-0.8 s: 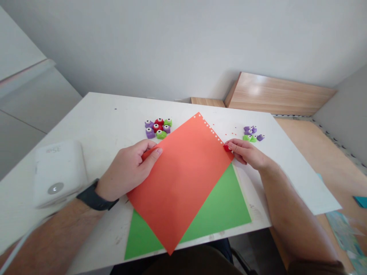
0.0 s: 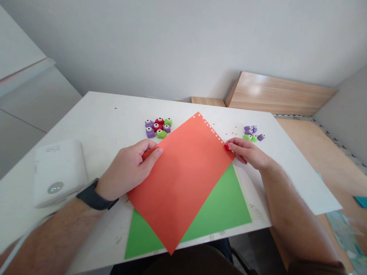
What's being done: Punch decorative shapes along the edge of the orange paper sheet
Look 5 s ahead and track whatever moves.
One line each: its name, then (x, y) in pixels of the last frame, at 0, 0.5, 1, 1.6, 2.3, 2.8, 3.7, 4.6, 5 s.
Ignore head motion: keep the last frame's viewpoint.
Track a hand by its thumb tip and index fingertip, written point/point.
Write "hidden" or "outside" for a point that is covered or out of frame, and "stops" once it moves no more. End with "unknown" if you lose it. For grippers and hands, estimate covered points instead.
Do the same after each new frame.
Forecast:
right hand: (228, 144)/(227, 149) (227, 146)/(227, 152) (226, 152)/(225, 153) (226, 152)/(223, 153) (226, 154)/(223, 153) (226, 152)/(224, 154) (225, 150)/(223, 150) (226, 147)/(223, 150) (222, 148)/(222, 150)

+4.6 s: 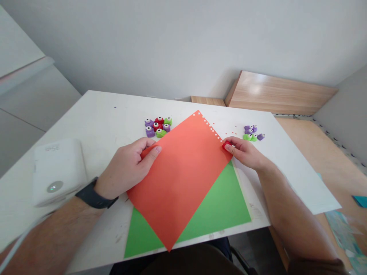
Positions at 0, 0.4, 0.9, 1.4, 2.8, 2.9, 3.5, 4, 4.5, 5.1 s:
small red craft punch: (227, 145) (225, 146) (227, 144) (228, 147) (227, 148) (228, 147) (229, 146) (229, 146) (230, 144) (232, 140)
right hand: (225, 146)/(223, 149) (221, 148)/(221, 149) (224, 145)/(222, 147) (222, 149)/(222, 143) (227, 143)/(227, 145) (227, 142)/(227, 145) (229, 140)/(228, 143) (228, 138)/(227, 146) (229, 137)/(230, 145) (229, 141)/(230, 139)

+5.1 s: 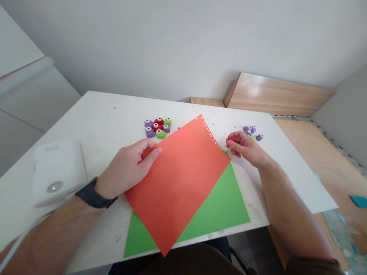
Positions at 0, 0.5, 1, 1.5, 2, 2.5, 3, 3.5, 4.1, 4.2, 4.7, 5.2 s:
orange paper sheet: (177, 180) (178, 176) (178, 176) (178, 176) (178, 175) (177, 175) (178, 175) (177, 175) (178, 174) stops
small red craft punch: (231, 141) (231, 144) (230, 149) (229, 152) (228, 152) (229, 152) (227, 152) (227, 150) (227, 149) stops
right hand: (228, 142)/(229, 140) (231, 148)/(228, 148) (232, 148)/(226, 150) (229, 154)/(226, 155) (228, 157)/(227, 157) (228, 156)/(228, 157) (226, 155)/(226, 156) (224, 154)/(225, 154) (224, 153)/(225, 153) (224, 153)/(225, 153) (224, 152)/(224, 149) (222, 150)/(222, 148)

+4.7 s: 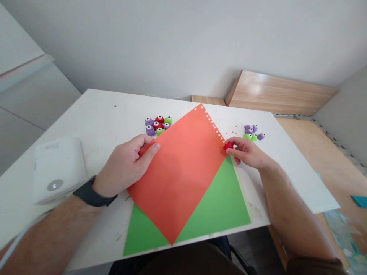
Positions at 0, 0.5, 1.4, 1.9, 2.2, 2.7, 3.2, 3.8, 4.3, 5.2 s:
right hand: (225, 151)/(225, 148) (223, 149)/(223, 147) (229, 143)/(226, 146) (229, 141)/(225, 144) (229, 141)/(225, 144) (227, 143)/(225, 146) (225, 149)/(226, 148) (224, 146)/(225, 148) (228, 141)/(225, 145) (228, 149)/(228, 150)

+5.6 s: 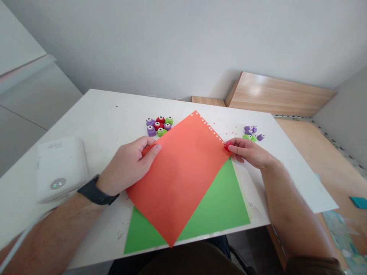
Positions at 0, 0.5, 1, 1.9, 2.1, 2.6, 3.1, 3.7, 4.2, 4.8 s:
small red craft punch: (228, 147) (219, 148) (224, 148) (225, 149) (224, 149) (228, 146) (228, 148) (229, 146) (227, 146) (229, 143)
right hand: (228, 148)/(226, 150) (224, 151)/(224, 152) (219, 153)/(223, 151) (221, 154)/(223, 152) (220, 155)/(223, 152) (226, 150)/(228, 151) (226, 151)/(227, 153) (227, 150)/(229, 151) (224, 150)/(226, 151) (227, 147)/(227, 147)

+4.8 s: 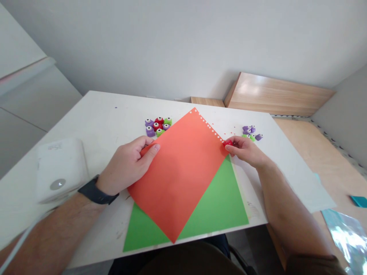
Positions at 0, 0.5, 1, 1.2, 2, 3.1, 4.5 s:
orange paper sheet: (178, 172) (178, 173) (177, 173) (177, 174) (177, 177) (177, 178) (178, 190)
small red craft punch: (228, 143) (229, 143) (231, 141) (233, 140) (234, 142) (238, 143) (241, 144)
left hand: (160, 147)/(158, 148) (159, 147)/(157, 148) (159, 147)/(157, 149) (159, 147)/(157, 149) (162, 148)/(160, 151) (160, 148)/(159, 150) (165, 155)/(161, 161)
right hand: (225, 147)/(225, 147) (228, 141)/(229, 146) (231, 139)/(232, 144) (234, 138)/(234, 143) (235, 137)/(232, 145) (236, 144)/(238, 144) (199, 143)/(200, 137)

